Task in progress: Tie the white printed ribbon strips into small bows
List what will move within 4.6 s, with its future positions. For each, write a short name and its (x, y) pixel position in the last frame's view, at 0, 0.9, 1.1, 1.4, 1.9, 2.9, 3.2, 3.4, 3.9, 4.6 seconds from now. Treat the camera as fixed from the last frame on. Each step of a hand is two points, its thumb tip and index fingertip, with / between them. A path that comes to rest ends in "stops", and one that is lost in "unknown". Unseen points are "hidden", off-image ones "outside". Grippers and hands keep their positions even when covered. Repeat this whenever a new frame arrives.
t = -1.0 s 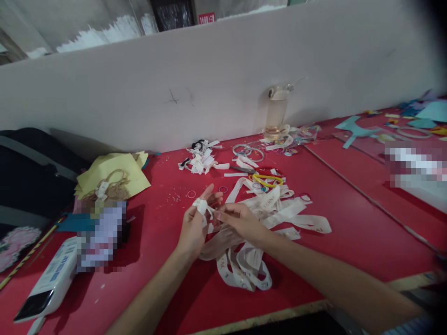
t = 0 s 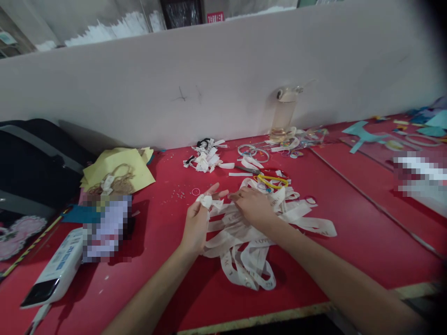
small white ribbon bow: (207, 202) (213, 203) (213, 203) (214, 204) (219, 207) (214, 205) (212, 205) (215, 205) stops
small purple elastic band: (228, 195) (226, 204) (226, 205) (224, 207) hidden hidden hidden hidden hidden hidden
left hand: (212, 196)/(216, 185) (217, 199)/(222, 187) (218, 199)/(222, 187) (218, 200)/(223, 189) (225, 204)/(231, 195) (217, 201)/(222, 195) (218, 201)/(223, 193) (221, 202)/(225, 194) (220, 204)/(223, 202) (222, 203)/(232, 199)
right hand: (237, 201)/(231, 199) (231, 203)/(231, 200) (230, 205)/(229, 202) (228, 209)/(227, 205) (228, 209)/(228, 205) (230, 209)/(223, 210) (221, 222)/(219, 212) (223, 216)/(220, 210) (227, 213)/(223, 213) (227, 224)/(219, 223)

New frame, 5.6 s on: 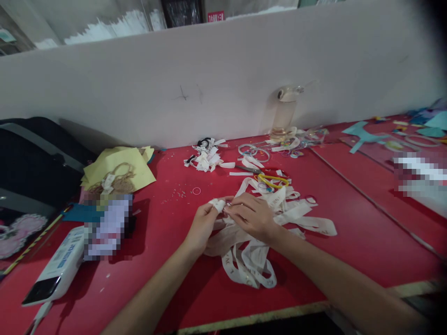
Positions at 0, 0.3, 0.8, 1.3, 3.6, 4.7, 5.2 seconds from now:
left hand: (225, 202)/(229, 201) (226, 202)/(230, 196) (223, 200)/(228, 194) (224, 203)/(229, 193) (229, 205)/(229, 192) stops

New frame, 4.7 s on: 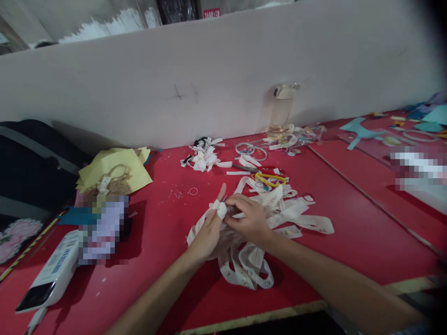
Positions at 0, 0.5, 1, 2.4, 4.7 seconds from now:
small white ribbon bow: (220, 209) (219, 207) (220, 209) (220, 206) (232, 192)
right hand: (226, 214)/(223, 210) (225, 212)/(223, 208) (227, 213)/(225, 209) (227, 212)/(225, 209) (236, 196)/(235, 194)

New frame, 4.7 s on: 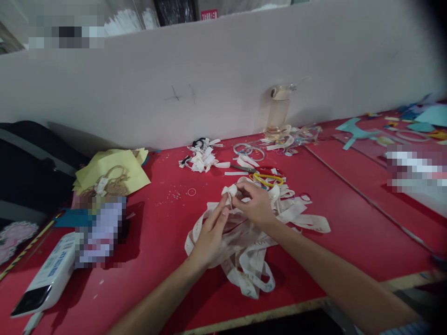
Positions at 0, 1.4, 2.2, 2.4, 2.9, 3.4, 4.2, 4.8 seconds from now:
small white ribbon bow: (230, 193) (229, 213) (229, 214) (228, 215) (222, 212) stops
right hand: (234, 196)/(234, 194) (230, 220)/(231, 214) (230, 219)/(231, 215) (229, 219)/(229, 215) (227, 218)/(221, 213) (225, 210)/(219, 210) (224, 208)/(221, 209) (225, 208)/(223, 211)

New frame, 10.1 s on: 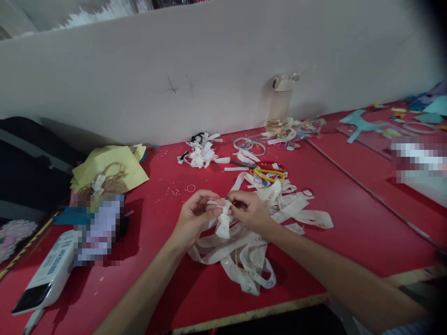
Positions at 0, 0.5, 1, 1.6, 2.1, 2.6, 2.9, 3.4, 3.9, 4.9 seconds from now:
small white ribbon bow: (224, 211) (224, 208) (221, 209) (218, 205) stops
right hand: (226, 207)/(232, 211) (226, 202)/(229, 208) (226, 202)/(228, 207) (218, 222)/(221, 209) (224, 210)/(222, 208) (224, 208)/(225, 209) (224, 204)/(224, 206) (224, 208)/(223, 207) (223, 207)/(225, 208) (221, 211)/(222, 210)

